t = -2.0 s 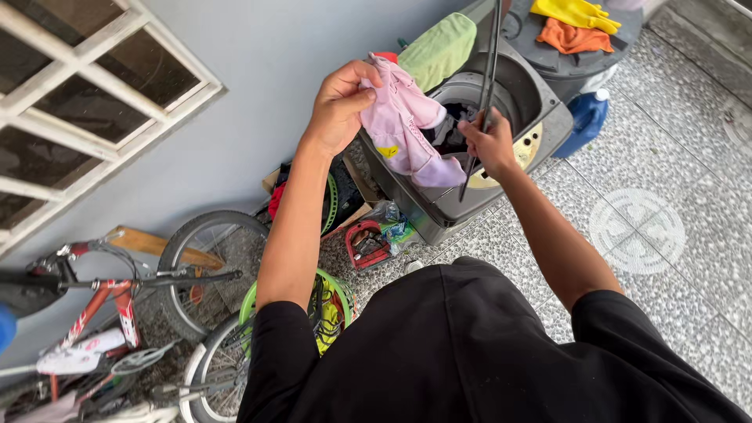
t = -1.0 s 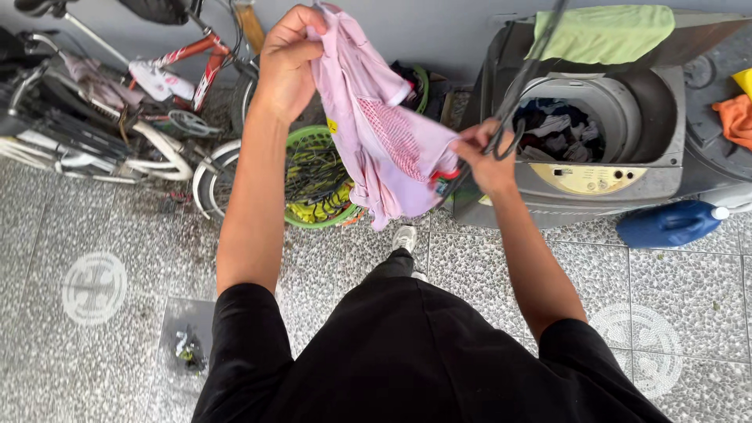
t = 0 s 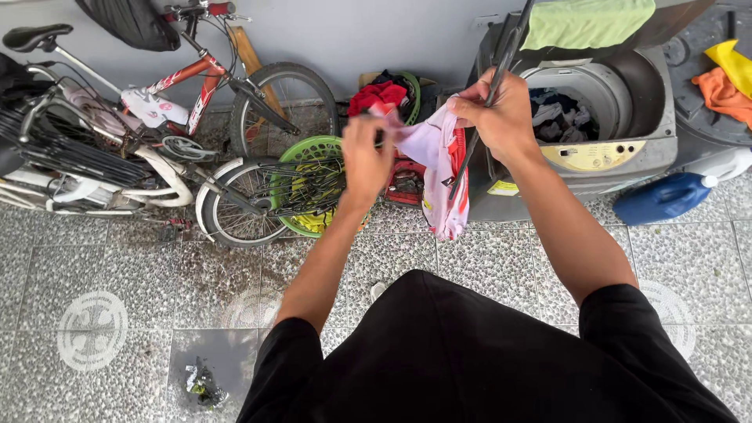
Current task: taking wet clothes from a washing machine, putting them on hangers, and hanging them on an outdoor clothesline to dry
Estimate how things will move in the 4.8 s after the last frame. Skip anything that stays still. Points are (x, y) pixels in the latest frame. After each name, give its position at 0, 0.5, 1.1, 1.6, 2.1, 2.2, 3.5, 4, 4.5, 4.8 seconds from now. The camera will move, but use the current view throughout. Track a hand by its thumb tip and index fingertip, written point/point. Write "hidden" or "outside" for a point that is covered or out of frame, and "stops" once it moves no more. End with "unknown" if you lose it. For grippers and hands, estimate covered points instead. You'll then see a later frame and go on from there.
pink and red cycling jersey: (437, 159) (446, 166) (424, 188) (444, 165) (450, 170) (447, 172) (383, 154) (375, 180) (363, 184) (367, 179)
black plastic hanger: (496, 82) (542, 87) (499, 100) (565, 91) (604, 101) (601, 101) (439, 154) (418, 155) (406, 158) (369, 149)
left hand: (384, 137)/(383, 117) (446, 154)/(444, 157) (408, 159)/(412, 150) (373, 152)/(376, 147) (370, 141)/(384, 129) (371, 136)/(384, 120) (411, 141)/(424, 134) (394, 140)/(392, 142) (378, 140)/(379, 141) (344, 135)/(353, 138)
right hand: (451, 105)/(485, 102) (501, 111)/(534, 110) (463, 141)/(501, 136) (517, 118)/(552, 117) (564, 130)/(597, 132) (561, 132)/(594, 134) (434, 159)/(427, 145) (429, 166)/(412, 158) (385, 190)/(391, 187) (416, 170)/(416, 164)

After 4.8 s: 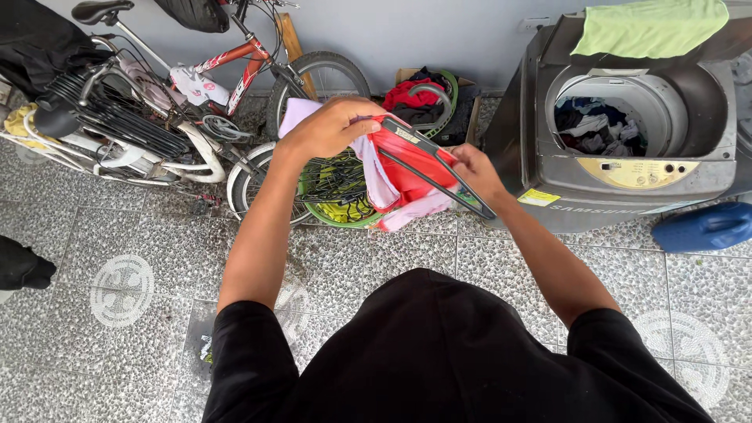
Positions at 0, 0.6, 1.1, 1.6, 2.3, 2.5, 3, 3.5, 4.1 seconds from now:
pink and red cycling jersey: (399, 170) (406, 176) (429, 170) (439, 169) (478, 143) (468, 146) (411, 169) (294, 210) (68, 246)
black plastic hanger: (407, 139) (389, 131) (425, 139) (432, 127) (494, 79) (494, 76) (400, 119) (212, 173) outside
left hand: (383, 122)/(391, 126) (355, 120)/(368, 115) (395, 141)/(405, 131) (401, 131)/(413, 119) (356, 122)/(361, 102) (328, 119)/(327, 119) (330, 143)/(324, 134) (180, 215)/(179, 199) outside
right hand: (449, 168)/(449, 161) (501, 153)/(497, 146) (489, 144)/(486, 139) (506, 154)/(505, 134) (578, 106)/(574, 102) (582, 100)/(582, 102) (496, 103)/(488, 110) (334, 168)/(325, 127) (68, 140)/outside

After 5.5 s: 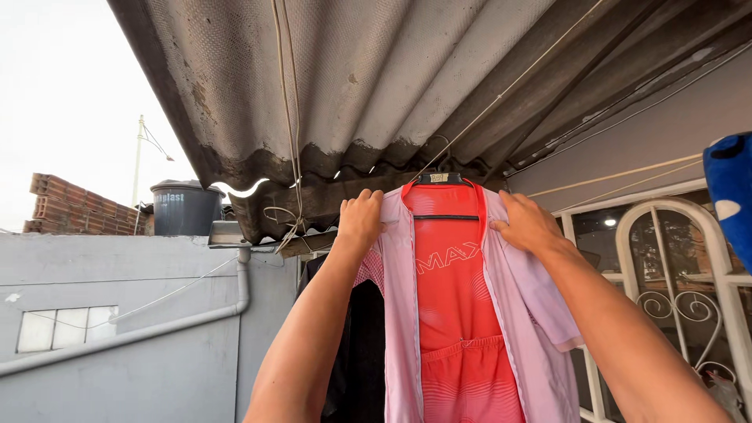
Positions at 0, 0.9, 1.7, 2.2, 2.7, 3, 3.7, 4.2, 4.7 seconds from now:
pink and red cycling jersey: (456, 300) (424, 334) (431, 337) (415, 362) (415, 362) (415, 362) hidden hidden hidden
black plastic hanger: (439, 180) (414, 234) (427, 231) (422, 237) hidden hidden hidden hidden hidden
left hand: (383, 231)/(380, 197) (365, 294)/(357, 258) (383, 293)/(390, 241) (398, 303)/(390, 252) outside unknown
right hand: (495, 224)/(501, 193) (466, 279)/(464, 247) (479, 286)/(474, 247) (481, 298)/(475, 258) outside unknown

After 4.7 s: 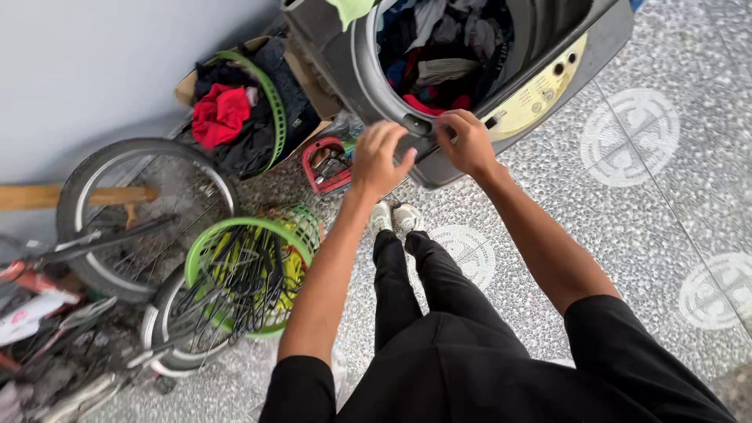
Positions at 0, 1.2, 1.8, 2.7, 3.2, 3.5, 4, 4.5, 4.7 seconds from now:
black zip jersey: hidden (423, 56) (435, 92) (479, 186) (378, 262) (346, 351) outside outside outside
left hand: (413, 149)/(407, 134) (393, 87)/(386, 75) (408, 95)/(408, 79) (384, 151)/(389, 140) (310, 279)/(318, 259) (328, 419)/(330, 402) outside outside outside
right hand: (436, 129)/(436, 123) (423, 54)/(429, 49) (460, 116)/(465, 118) (539, 182)/(544, 164) (449, 224)/(466, 166) (386, 307)/(387, 254) (413, 367)/(400, 358) outside outside

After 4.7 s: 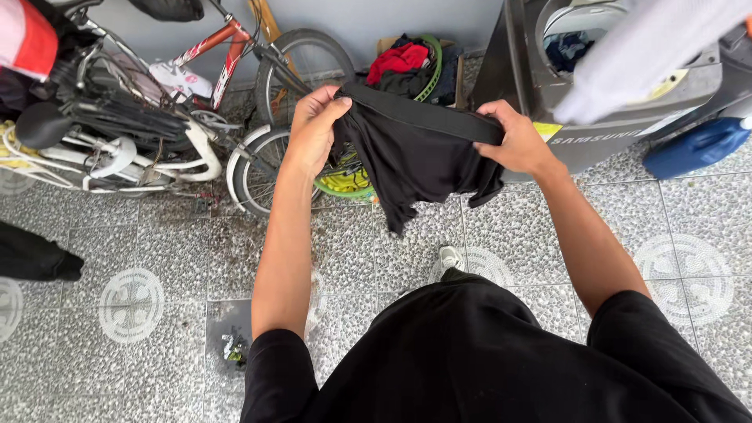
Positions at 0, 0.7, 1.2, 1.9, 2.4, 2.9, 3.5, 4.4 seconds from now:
black zip jersey: (417, 150) (375, 190) (339, 210) (290, 237) (354, 249) (355, 244) (339, 251) (253, 224)
left hand: (349, 99)/(352, 93) (276, 154)/(269, 143) unknown
right hand: (476, 150)/(480, 114) (468, 145)/(471, 132) (383, 178)/(394, 177) (336, 208)/(332, 199) (334, 195)/(330, 177) (369, 235)/(375, 223) (318, 216)/(319, 217) (263, 193)/(268, 185)

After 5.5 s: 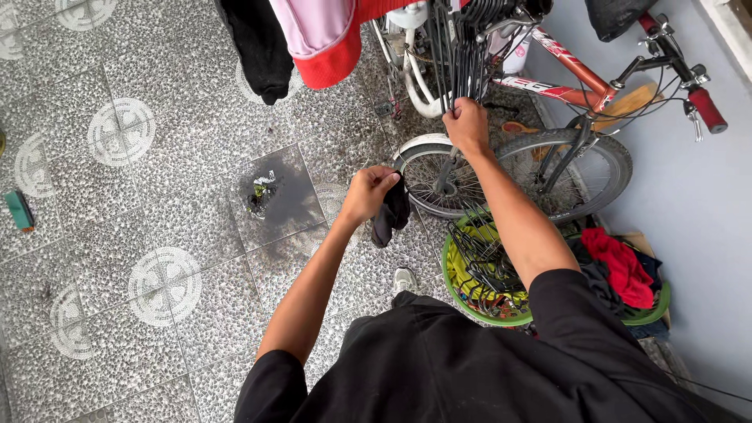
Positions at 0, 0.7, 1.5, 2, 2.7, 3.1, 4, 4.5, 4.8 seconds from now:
black zip jersey: (392, 209) (386, 221) (373, 314) (432, 362) (408, 339) (390, 366) (376, 345) (416, 343) (440, 332)
black plastic hanger: (449, 59) (442, 120) (502, 293) (499, 345) (512, 386) (465, 364) (420, 378) (429, 295) (457, 292)
left hand: (397, 175)/(400, 176) (376, 190)/(381, 195) (411, 272)/(414, 272) (461, 308)/(460, 314) (436, 306)/(461, 285) (418, 341)/(446, 334) (351, 337)/(385, 335) (355, 294)/(386, 287) (390, 281)/(424, 274)
right hand: (448, 115)/(452, 114) (446, 197)/(446, 194) (476, 367)/(474, 360) (486, 383)/(489, 366) (528, 416)/(518, 407) (468, 369)/(463, 358) (444, 328)/(447, 321) (501, 324)/(512, 322) (524, 324)/(532, 321)

